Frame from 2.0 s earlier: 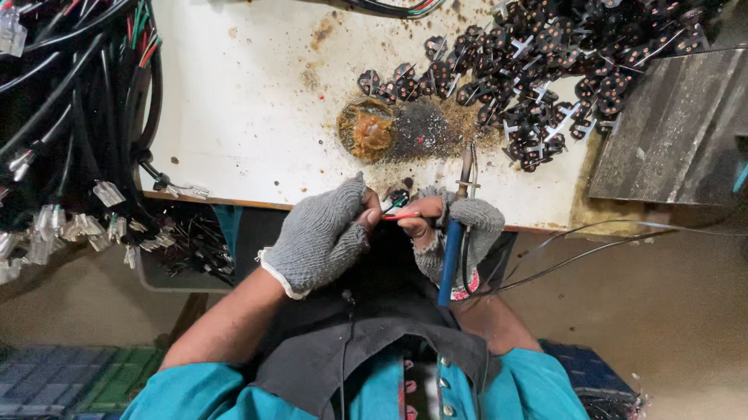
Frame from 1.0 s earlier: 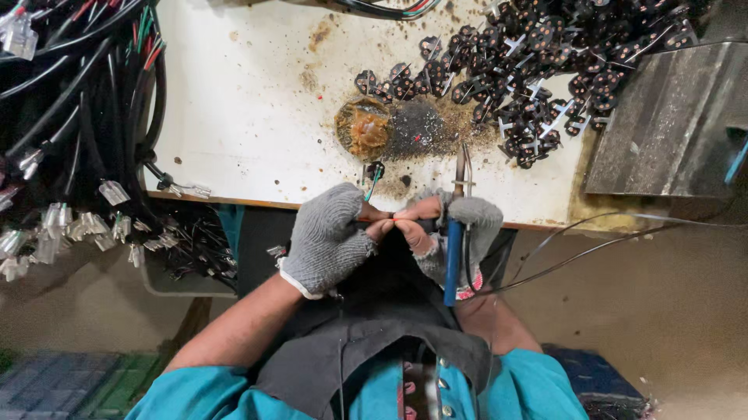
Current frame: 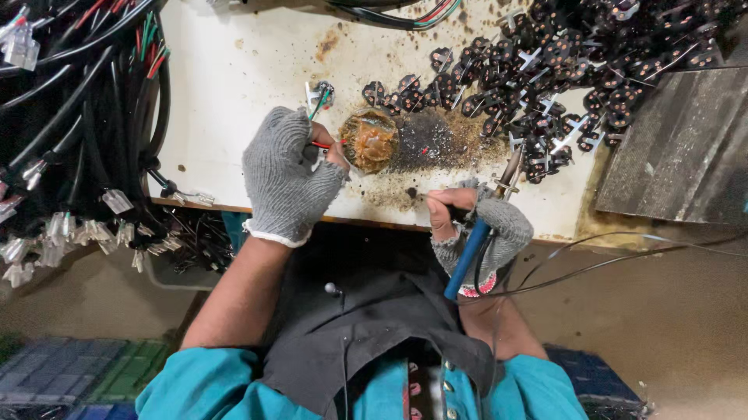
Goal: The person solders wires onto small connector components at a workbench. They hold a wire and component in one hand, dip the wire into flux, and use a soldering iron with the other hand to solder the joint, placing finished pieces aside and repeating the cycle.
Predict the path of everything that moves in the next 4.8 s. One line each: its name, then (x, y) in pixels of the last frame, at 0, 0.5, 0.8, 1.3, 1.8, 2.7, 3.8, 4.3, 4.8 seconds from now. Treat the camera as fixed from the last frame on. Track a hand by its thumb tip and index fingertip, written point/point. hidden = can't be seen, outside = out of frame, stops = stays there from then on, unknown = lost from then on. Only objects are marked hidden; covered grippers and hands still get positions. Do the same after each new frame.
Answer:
blue-handled soldering iron: (483, 228) (470, 224) (466, 227) (457, 238) (421, 227) (426, 222) (429, 272) (430, 274) (437, 270)
black cable with red and green wires and round connector: (294, 161) (296, 157) (284, 166) (336, 248) (326, 223) stops
left hand: (338, 147)/(324, 149) (341, 143)/(327, 144) (329, 149)/(312, 156) (379, 270)/(367, 264) (369, 227)/(362, 215) (372, 223)/(369, 208) (381, 216)/(372, 208) stops
right hand: (436, 202)/(484, 205) (427, 201)/(436, 200) (424, 204)/(447, 203) (394, 231)/(408, 202) (383, 218)/(389, 201) (386, 223)/(397, 197) (415, 259)/(406, 243) (416, 249)/(415, 245) (417, 260)/(412, 240)

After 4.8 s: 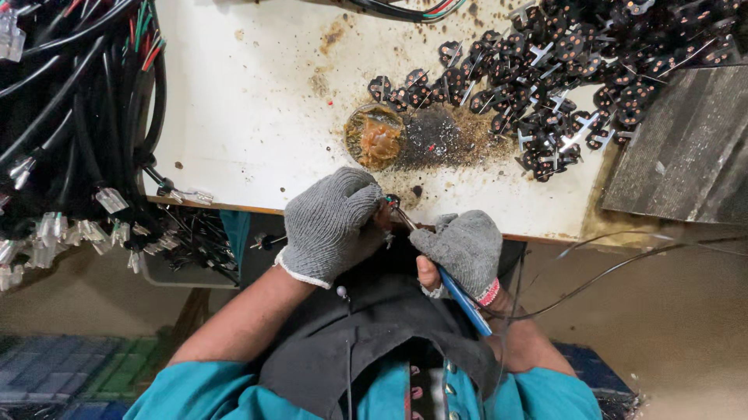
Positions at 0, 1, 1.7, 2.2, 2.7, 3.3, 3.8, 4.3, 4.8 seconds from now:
blue-handled soldering iron: (439, 268) (454, 266) (528, 184) (440, 206) (438, 231) (440, 229) (462, 224) (446, 216) (445, 219)
black cable with red and green wires and round connector: (333, 222) (334, 222) (335, 217) (334, 217) (334, 216) (335, 214) (324, 236) (340, 145) (365, 0)
small round black connector: hidden hidden hidden (429, 159) (419, 186) (411, 191) (420, 187) (415, 180) (416, 187)
left hand: (385, 219)/(374, 208) (384, 212)/(375, 208) (388, 199)/(377, 200) (385, 204)/(379, 201) (385, 204)/(379, 201) (386, 202)/(378, 199) (335, 247)/(336, 219) unknown
right hand: (419, 258)/(414, 238) (419, 248)/(426, 236) (495, 160)/(499, 152) (433, 193)/(430, 182) (420, 205)/(418, 192) (398, 224)/(408, 203) (406, 219)/(424, 190) (419, 198)/(420, 175) (419, 196)/(420, 177)

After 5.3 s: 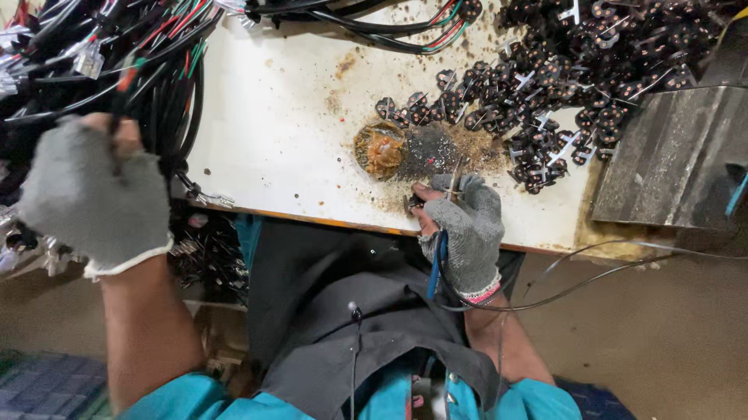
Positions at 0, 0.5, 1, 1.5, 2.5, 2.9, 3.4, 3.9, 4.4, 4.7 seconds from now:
blue-handled soldering iron: (443, 233) (472, 271) (452, 272) (446, 281) (467, 260) (465, 241) (449, 237) (452, 245) (452, 273) (447, 277)
black cable with red and green wires: (115, 157) (352, 258) (349, 274) (340, 268) (341, 254) (302, 199) (305, 201) (324, 234) stops
small round black connector: (415, 203) (416, 202) (416, 202) (416, 202) (416, 202) (415, 203) (415, 206) (395, 210) stops
left hand: (124, 137)/(111, 134) (363, 268)/(371, 254) (380, 285)/(386, 253) (372, 290)/(371, 268) (398, 256)/(387, 250) (353, 179)/(342, 180) (362, 180)/(349, 177) (382, 224)/(373, 223) (379, 231)/(379, 224) (381, 234)/(380, 221)
right hand: (418, 212)/(419, 188) (409, 264)/(421, 239) (393, 264)/(399, 263) (405, 271)/(405, 263) (410, 249)/(421, 244) (431, 207)/(438, 206) (426, 220)/(432, 214) (411, 252)/(421, 217) (423, 270)/(432, 244) (420, 267)/(426, 252)

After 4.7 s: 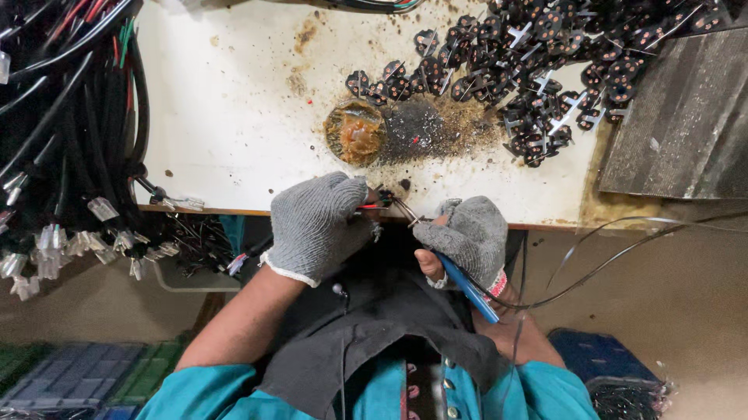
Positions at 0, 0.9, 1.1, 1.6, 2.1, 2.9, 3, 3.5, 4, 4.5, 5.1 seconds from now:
blue-handled soldering iron: (444, 259) (433, 260) (444, 258) (431, 263) (442, 253) (445, 211) (444, 209) (458, 222) (453, 223) (461, 238) (475, 210)
black cable with red and green wires: (310, 225) (312, 224) (312, 223) (311, 225) (312, 222) (313, 222) (314, 222) (318, 235) (324, 233) (321, 243) (285, 165)
small round black connector: (385, 197) (386, 196) (386, 196) (386, 197) (387, 196) (383, 195) (383, 196) (393, 199) (390, 184) (370, 189) (308, 86)
left hand: (372, 218)/(368, 204) (377, 209)/(362, 205) (376, 208)/(364, 204) (375, 214)/(362, 206) (375, 211)/(361, 204) (382, 216)/(367, 202) (381, 215)/(368, 201) (375, 226)/(368, 219) (384, 226)/(376, 218) (370, 211)/(348, 219) (329, 148)/(313, 144)
right hand: (414, 250)/(420, 233) (410, 244)/(422, 245) (420, 246)/(419, 232) (413, 251)/(418, 251) (415, 243)/(423, 226) (395, 211)/(407, 192) (386, 217)/(408, 192) (400, 220)/(449, 201) (402, 223)/(447, 209) (410, 224)/(418, 224) (424, 195)/(475, 187)

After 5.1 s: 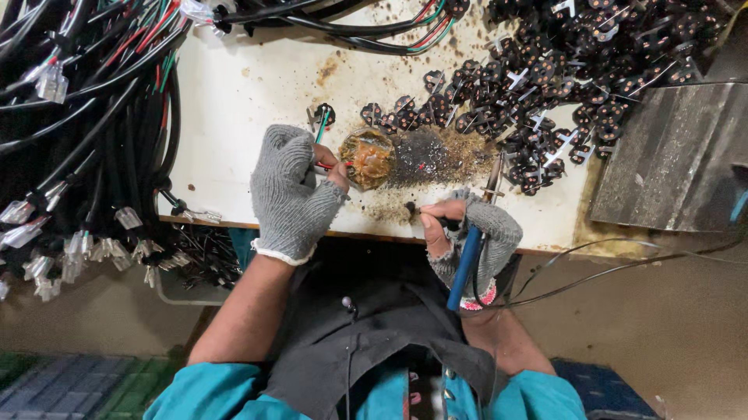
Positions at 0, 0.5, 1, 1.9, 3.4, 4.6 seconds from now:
blue-handled soldering iron: (475, 233) (471, 232) (455, 236) (426, 234) (434, 277) (431, 276)
black cable with red and green wires: (298, 184) (297, 183) (306, 236) (327, 232) stops
small round black connector: (324, 114) (323, 112) (362, 186) (385, 214) stops
left hand: (340, 170)/(325, 166) (341, 164)/(329, 161) (352, 230)/(338, 223) (377, 224)/(364, 217) (377, 221)/(369, 218) (380, 219)/(371, 215)
right hand: (427, 218)/(475, 212) (425, 215)/(462, 212) (407, 222)/(422, 211) (387, 225)/(393, 206) (410, 265)/(413, 252) (415, 264)/(408, 250)

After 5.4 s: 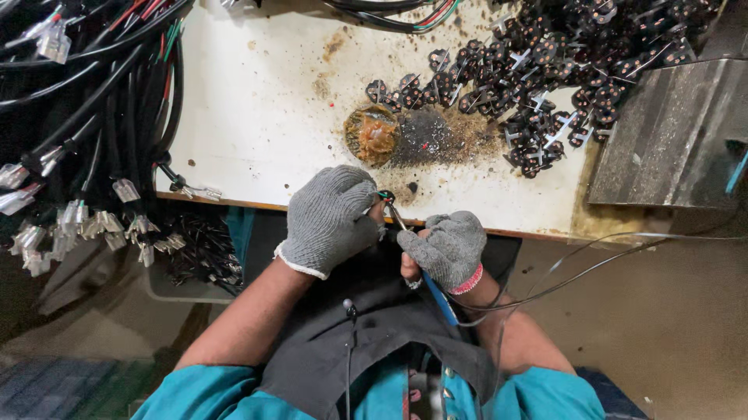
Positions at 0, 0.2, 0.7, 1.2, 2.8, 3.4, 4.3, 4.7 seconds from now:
blue-handled soldering iron: (420, 262) (427, 258) (445, 208) (428, 198) (452, 196) (460, 235) (559, 155) (572, 147)
black cable with red and green wires: (331, 217) (331, 216) (331, 209) (327, 201) hidden outside hidden hidden
small round black connector: (387, 196) (387, 197) (386, 193) (387, 194) hidden outside hidden hidden
right hand: (400, 247)/(404, 253) (405, 249)/(412, 230) (411, 199)/(430, 176) (397, 195)/(418, 168) (410, 192)/(447, 169) (416, 235)/(412, 229) (535, 132)/(556, 112) (540, 120)/(571, 104)

